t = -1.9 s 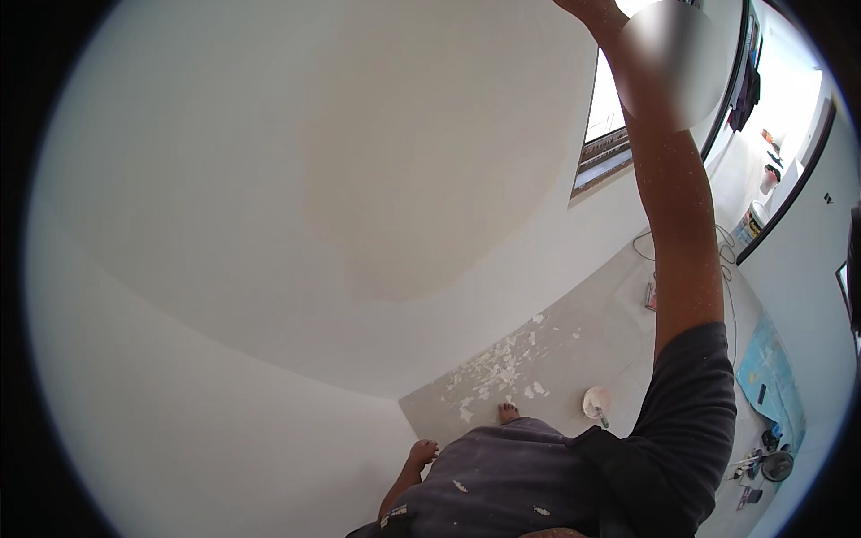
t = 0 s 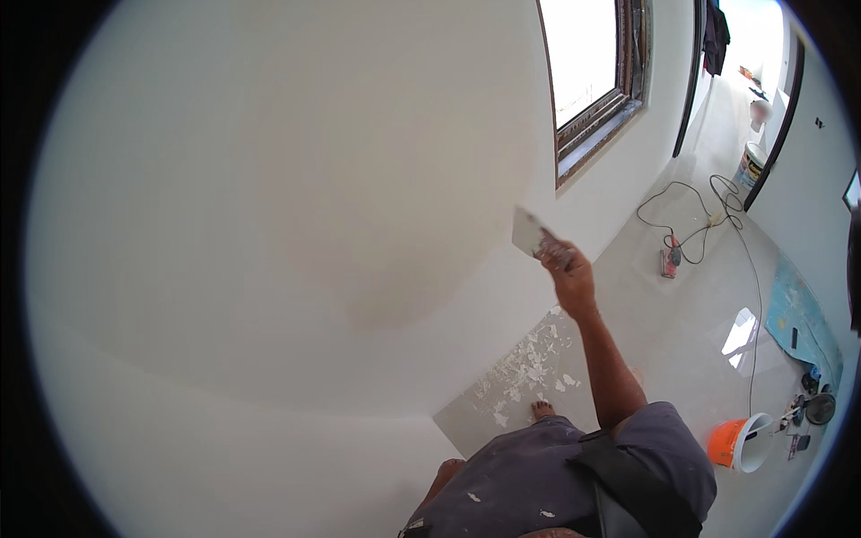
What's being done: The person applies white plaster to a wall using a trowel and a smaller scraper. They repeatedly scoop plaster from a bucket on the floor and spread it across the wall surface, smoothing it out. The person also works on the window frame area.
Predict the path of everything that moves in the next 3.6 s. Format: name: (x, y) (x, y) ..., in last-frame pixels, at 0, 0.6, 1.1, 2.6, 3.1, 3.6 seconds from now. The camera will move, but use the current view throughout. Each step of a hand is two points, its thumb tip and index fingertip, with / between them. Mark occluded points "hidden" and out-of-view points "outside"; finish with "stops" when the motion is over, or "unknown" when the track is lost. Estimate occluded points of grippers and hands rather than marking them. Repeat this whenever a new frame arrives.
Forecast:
plaster-covered reddish scraper: (538, 238) (487, 99) outside (494, 244) (512, 273) (485, 225)
left hand: (466, 460)/(465, 459) (469, 445)/(468, 446) (472, 444)/(470, 447) (462, 462)/(461, 465) (472, 454)/(473, 457) (487, 458)/(485, 460)
right hand: (546, 256)/(543, 242) outside outside (506, 258)/(495, 243) (517, 278)/(513, 274) (489, 212)/(491, 214)

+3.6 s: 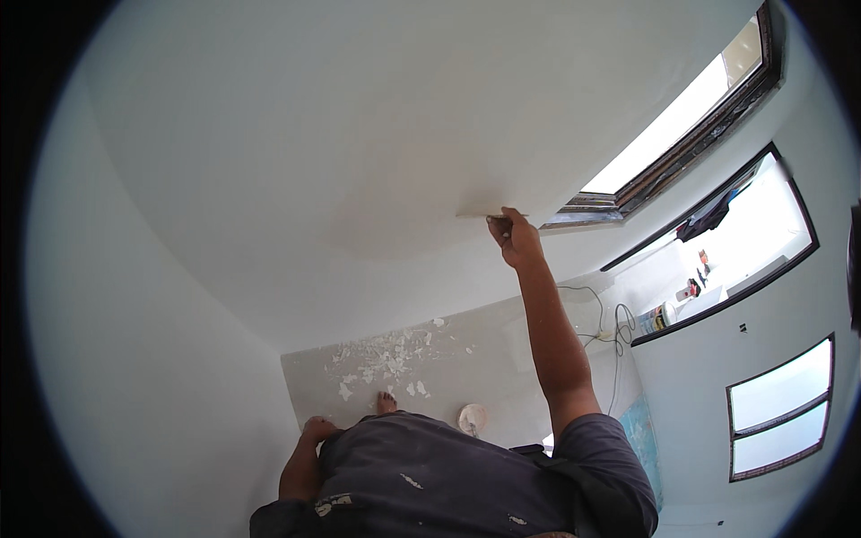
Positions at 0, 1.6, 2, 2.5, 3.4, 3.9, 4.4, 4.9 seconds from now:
plaster-covered reddish scraper: (491, 217) (635, 35) (477, 109) (381, 234) (442, 93) (464, 194) (335, 179) (383, 246)
left hand: (335, 425)/(330, 426) (321, 425)/(321, 426) (331, 433)/(327, 430) (313, 430)/(312, 435) (312, 425)/(311, 430) (305, 419)/(302, 423) (300, 406)/(295, 410) (314, 411)/(311, 411)
right hand: (505, 209)/(500, 211) (678, 36)/(674, 14) (469, 161)/(472, 122) (386, 265)/(379, 245) (443, 145)/(439, 102) (441, 226)/(467, 197) (298, 212)/(326, 178) (387, 244)/(389, 234)

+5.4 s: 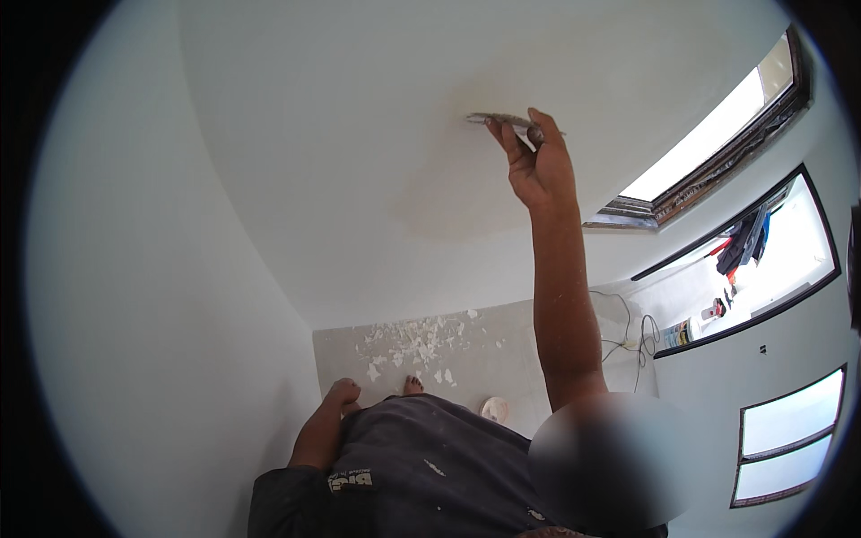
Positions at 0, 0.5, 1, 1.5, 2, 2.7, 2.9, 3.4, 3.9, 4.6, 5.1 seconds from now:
plaster-covered reddish scraper: (511, 124) (726, 82) (536, 353) (591, 343) (642, 297) (655, 209) (650, 192) (638, 192) stops
left hand: (358, 389)/(355, 388) (355, 392)/(352, 392) (347, 406)/(340, 409) (458, 365)/(450, 369) (599, 268)/(595, 269) (614, 215)/(608, 205) (614, 213)/(605, 205) stops
right hand: (534, 113)/(520, 121) (739, 66)/(721, 44) (535, 363)/(537, 353) (590, 355)/(591, 348) (642, 309)/(641, 301) (660, 216)/(657, 207) (654, 201)/(653, 193) (644, 199)/(640, 193) stops

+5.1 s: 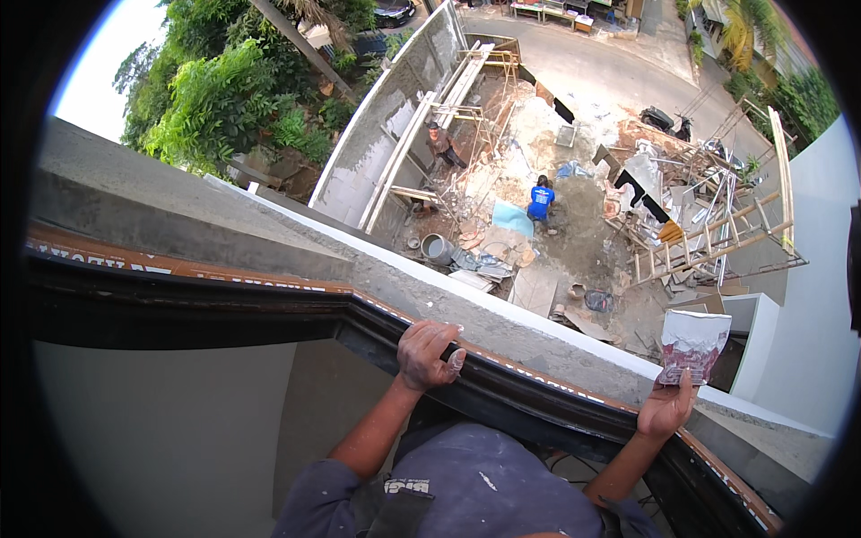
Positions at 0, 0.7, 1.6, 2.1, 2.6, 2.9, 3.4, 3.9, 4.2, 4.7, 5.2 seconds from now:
plaster-covered reddish scraper: (691, 347) (691, 346) (687, 347) (685, 346) (685, 348) (685, 348) (689, 344) (695, 318) (662, 323) (317, 405) (253, 340)
left hand: (467, 346)/(456, 329) (463, 345)/(454, 327) (458, 345)/(448, 326) (454, 344)/(445, 326) (453, 343)/(444, 323) (453, 345)/(445, 325) (453, 343)/(446, 326) (464, 339)/(454, 321) (469, 340)/(459, 318) (318, 438)/(301, 396) (259, 354)/(258, 341)
right hand: (689, 373)/(697, 355) (689, 371)/(696, 354) (683, 374)/(694, 352) (682, 373)/(692, 352) (683, 373)/(693, 352) (684, 374)/(693, 355) (686, 372)/(693, 355) (691, 349)/(695, 331) (649, 368)/(653, 341) (310, 411)/(314, 397) (312, 372)/(316, 369)

